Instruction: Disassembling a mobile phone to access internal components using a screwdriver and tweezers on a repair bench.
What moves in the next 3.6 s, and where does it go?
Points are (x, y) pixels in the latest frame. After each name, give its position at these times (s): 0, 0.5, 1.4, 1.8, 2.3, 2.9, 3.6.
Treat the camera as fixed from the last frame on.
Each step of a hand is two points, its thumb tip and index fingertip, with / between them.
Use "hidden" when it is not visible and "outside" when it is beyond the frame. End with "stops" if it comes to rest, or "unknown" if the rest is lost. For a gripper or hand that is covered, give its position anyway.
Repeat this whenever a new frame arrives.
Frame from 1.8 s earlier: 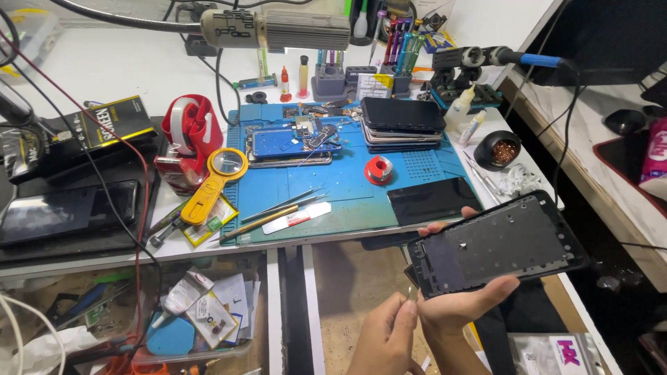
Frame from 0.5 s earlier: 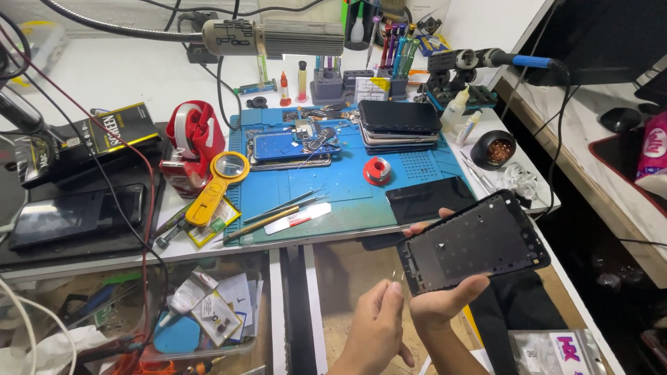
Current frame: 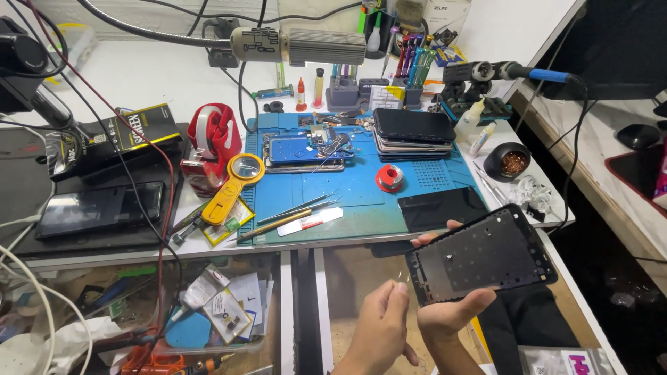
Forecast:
black phone frame: (480, 257) (476, 258) (481, 256) (479, 259) (472, 256) outside outside
metal tweezers: (399, 278) (394, 273) (402, 285) (395, 275) (388, 272) outside (411, 306)
white wooden drawer: (453, 328) (453, 328) (453, 328) (453, 328) (453, 328) (446, 339) (437, 290)
left hand: (406, 286)/(405, 315) (400, 281)/(401, 310) (405, 281)/(405, 312) (400, 277)/(398, 308) (391, 276)/(391, 306) outside (414, 340)/(395, 318)
right hand: (494, 289)/(450, 229) (491, 290)/(449, 230) (495, 288)/(449, 229) (495, 292)/(447, 232) (488, 286)/(438, 229) outside/(622, 187) outside

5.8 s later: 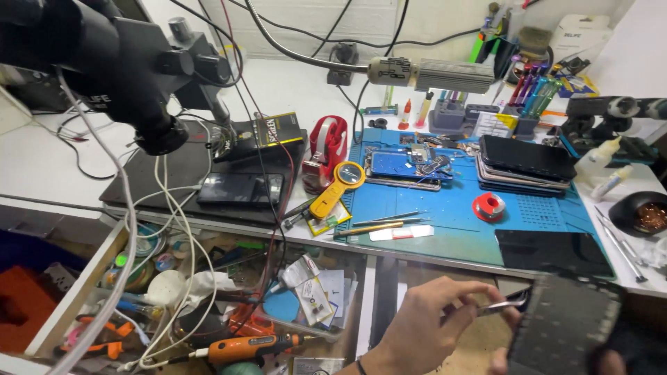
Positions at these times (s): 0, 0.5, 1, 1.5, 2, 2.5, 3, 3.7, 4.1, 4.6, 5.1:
black phone frame: hidden (495, 288) (494, 288) (488, 295) (554, 310) (619, 340) (617, 345) (585, 336) (589, 336) (576, 337) (485, 338)
black and yellow SCREEN box: (256, 135) (256, 135) (249, 138) (180, 185) (345, 262) (417, 265) (414, 256) (218, 206) (188, 173) (244, 143) (268, 144)
left hand: (473, 306)/(495, 295) (226, 165)/(224, 154) (212, 150)/(210, 152) (154, 218)/(168, 216) (302, 261)/(297, 236) (396, 292)/(401, 283) (390, 314)/(401, 308) (189, 247)/(204, 230) (175, 212)/(177, 216) (220, 166)/(218, 164) (249, 197)/(236, 179)

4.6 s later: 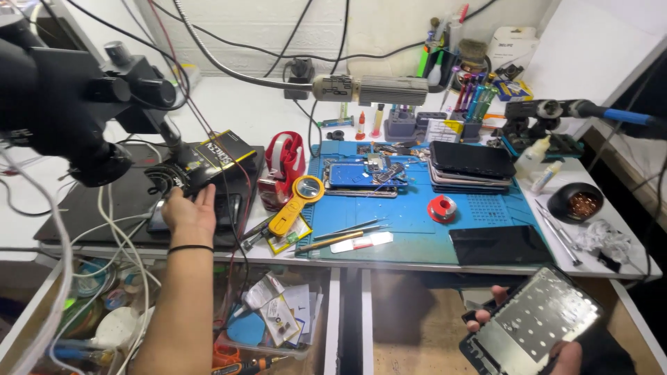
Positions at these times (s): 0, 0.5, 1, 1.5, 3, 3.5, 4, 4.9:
black phone frame: (533, 326) (452, 338) (461, 331) (460, 306) (559, 313) (561, 314) (559, 321) (532, 321)
metal tweezers: hidden hidden hidden (386, 286) (464, 354) (464, 355) (458, 345) (449, 333)
left hand: (178, 189)/(176, 188) (208, 222)/(192, 204) (445, 297)/(457, 302) (391, 287)/(399, 253) (464, 357)/outside (466, 360)/outside (460, 350)/outside (453, 335)/(446, 369)
right hand: (578, 335)/(527, 287) (490, 325)/(417, 307) (500, 318)/(427, 307) (492, 285)/(422, 271) (587, 343)/(530, 280) (589, 347)/(536, 280) (582, 359)/(516, 286) (546, 368)/(500, 289)

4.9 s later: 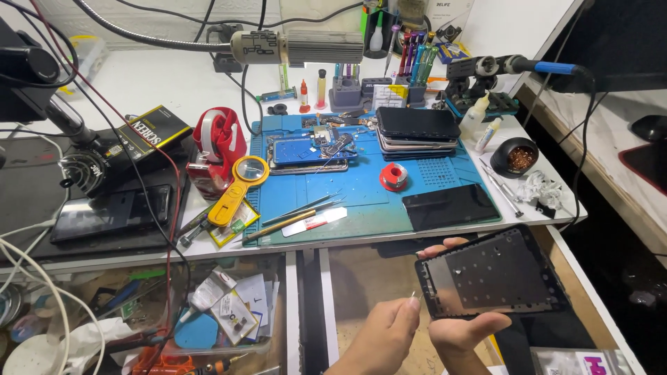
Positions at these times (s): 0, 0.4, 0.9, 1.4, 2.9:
black phone frame: (490, 273) (483, 272) (479, 276) (475, 277) (484, 270)
metal tweezers: (413, 297) (413, 298) (406, 289) (404, 286) (395, 277)
left hand: (417, 298)/(413, 332) (416, 299)/(409, 331) (407, 289)/(399, 322) (404, 288)/(399, 320) (396, 279)/(389, 310)
right hand: (506, 317)/(458, 246) (500, 314)/(446, 246) (497, 318)/(441, 250) (493, 323)/(444, 251) (506, 307)/(437, 246)

